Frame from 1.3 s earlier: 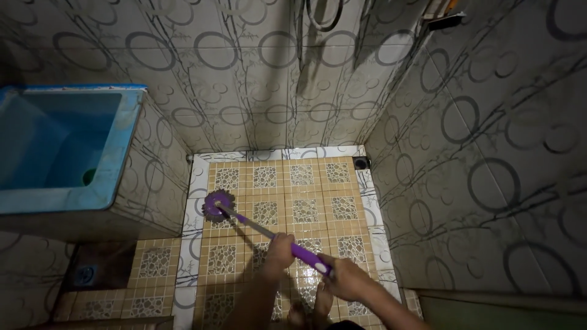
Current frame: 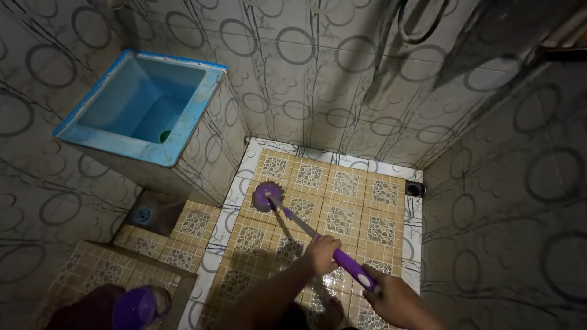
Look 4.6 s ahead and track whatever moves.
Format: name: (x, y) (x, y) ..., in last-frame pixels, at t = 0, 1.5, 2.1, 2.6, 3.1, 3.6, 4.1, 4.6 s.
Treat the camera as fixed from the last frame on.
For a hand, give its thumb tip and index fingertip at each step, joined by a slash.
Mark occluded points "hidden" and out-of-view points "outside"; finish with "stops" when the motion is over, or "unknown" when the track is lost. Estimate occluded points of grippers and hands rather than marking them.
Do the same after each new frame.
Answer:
purple spin mop with metal pole: (290, 215) (269, 152) (278, 165) (285, 146) (278, 134) (299, 117) (382, 135) (403, 128)
left hand: (335, 264)/(337, 251) (301, 196)/(307, 192) (319, 216)/(319, 212) (322, 194)/(326, 191) (308, 180)/(311, 171) (339, 144)/(341, 134) (424, 163)/(421, 139) (412, 149)/(407, 144)
right hand: (364, 293)/(364, 267) (301, 207)/(310, 195) (324, 228)/(334, 213) (329, 202)/(338, 190) (313, 185)/(327, 174) (348, 128)/(350, 126) (430, 108)/(434, 113) (430, 95)/(436, 98)

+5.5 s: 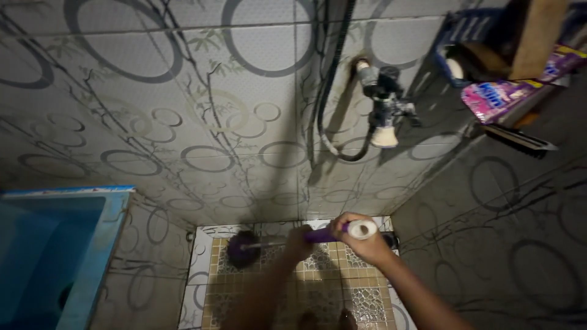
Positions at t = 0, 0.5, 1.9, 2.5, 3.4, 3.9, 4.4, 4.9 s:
purple spin mop with metal pole: (273, 242) (377, 229) (235, 250) (345, 223) (337, 203) (339, 202) (363, 205) (392, 189)
left hand: (317, 239)/(313, 235) (388, 229)/(385, 227) (269, 245)/(265, 240) (359, 224)/(360, 218) (345, 210)/(341, 204) (349, 211)/(345, 201) (368, 215)/(365, 202) (396, 195)/(395, 187)
right hand: (335, 237)/(338, 232) (388, 205)/(393, 210) (281, 237)/(281, 233) (343, 199)/(351, 204) (357, 174)/(363, 177) (355, 173)/(362, 175) (392, 166)/(399, 170) (433, 158)/(443, 150)

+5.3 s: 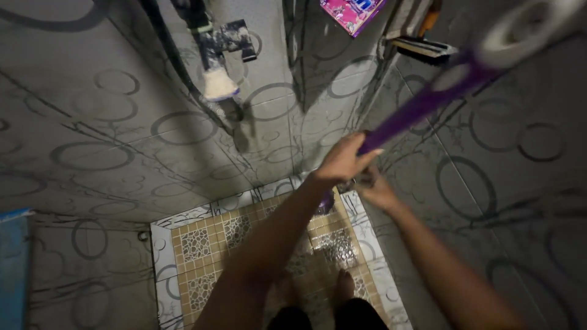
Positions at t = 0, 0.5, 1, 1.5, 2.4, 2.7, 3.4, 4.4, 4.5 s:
purple spin mop with metal pole: (369, 145) (466, 93) (387, 105) (391, 87) (418, 100) (414, 101) (421, 110) (413, 105) (404, 102)
left hand: (380, 152)/(368, 143) (471, 105)/(475, 71) (359, 148)/(349, 129) (352, 152)/(353, 145) (342, 164)/(338, 156) (345, 163)/(342, 157) (346, 159)/(343, 152) (348, 161)/(347, 160) (346, 164)/(344, 162)
right hand: (352, 185)/(361, 161) (348, 148)/(351, 137) (371, 112)/(374, 115) (357, 105)/(360, 114) (381, 106)/(384, 121) (377, 109)/(380, 124) (382, 114)/(386, 128) (374, 118)/(377, 127) (366, 118)/(371, 126)

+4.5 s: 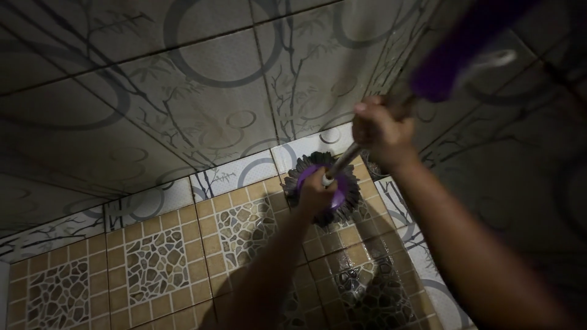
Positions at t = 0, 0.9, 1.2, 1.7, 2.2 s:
purple spin mop with metal pole: (448, 62) (435, 50) (429, 36) (390, 25) (414, 24)
left hand: (333, 182)/(329, 179) (330, 188)/(331, 185) (324, 185)/(319, 193) (325, 184)/(315, 182) (324, 187)/(322, 186)
right hand: (362, 107)/(376, 126) (343, 121)/(359, 135) (335, 113)/(349, 129) (303, 90)/(313, 111) (317, 196)/(340, 170)

